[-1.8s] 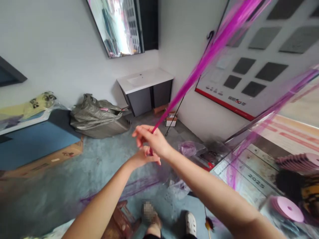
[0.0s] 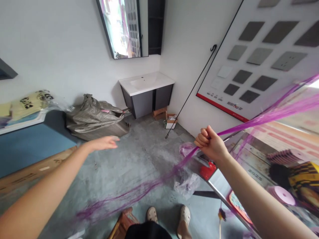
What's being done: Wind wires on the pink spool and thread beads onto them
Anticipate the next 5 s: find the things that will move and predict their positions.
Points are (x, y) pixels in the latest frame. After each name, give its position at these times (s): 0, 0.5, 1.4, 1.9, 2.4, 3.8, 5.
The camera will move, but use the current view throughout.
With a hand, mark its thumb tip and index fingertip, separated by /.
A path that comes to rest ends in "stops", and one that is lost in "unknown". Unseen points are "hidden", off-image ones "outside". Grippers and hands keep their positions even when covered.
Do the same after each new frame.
bundle of long magenta wires: (219, 135) (203, 141) (155, 157) (120, 143) (44, 134) (27, 137) hidden
left hand: (130, 142)/(131, 139) (182, 168)/(185, 159) (39, 170)/(43, 167) (6, 132)/(7, 136) (4, 130)/(5, 136) outside outside
right hand: (207, 124)/(207, 137) (194, 131)/(190, 141) unknown

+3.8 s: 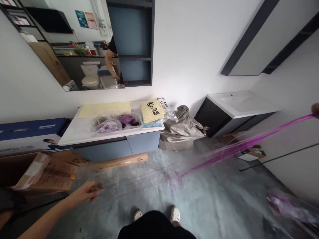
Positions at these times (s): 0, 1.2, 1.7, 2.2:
bundle of long magenta wires: (229, 150) hidden (312, 128) (200, 177)
left hand: (102, 190)/(105, 190) (253, 132)/(242, 107) (237, 137)/(230, 143) (153, 144)/(147, 155)

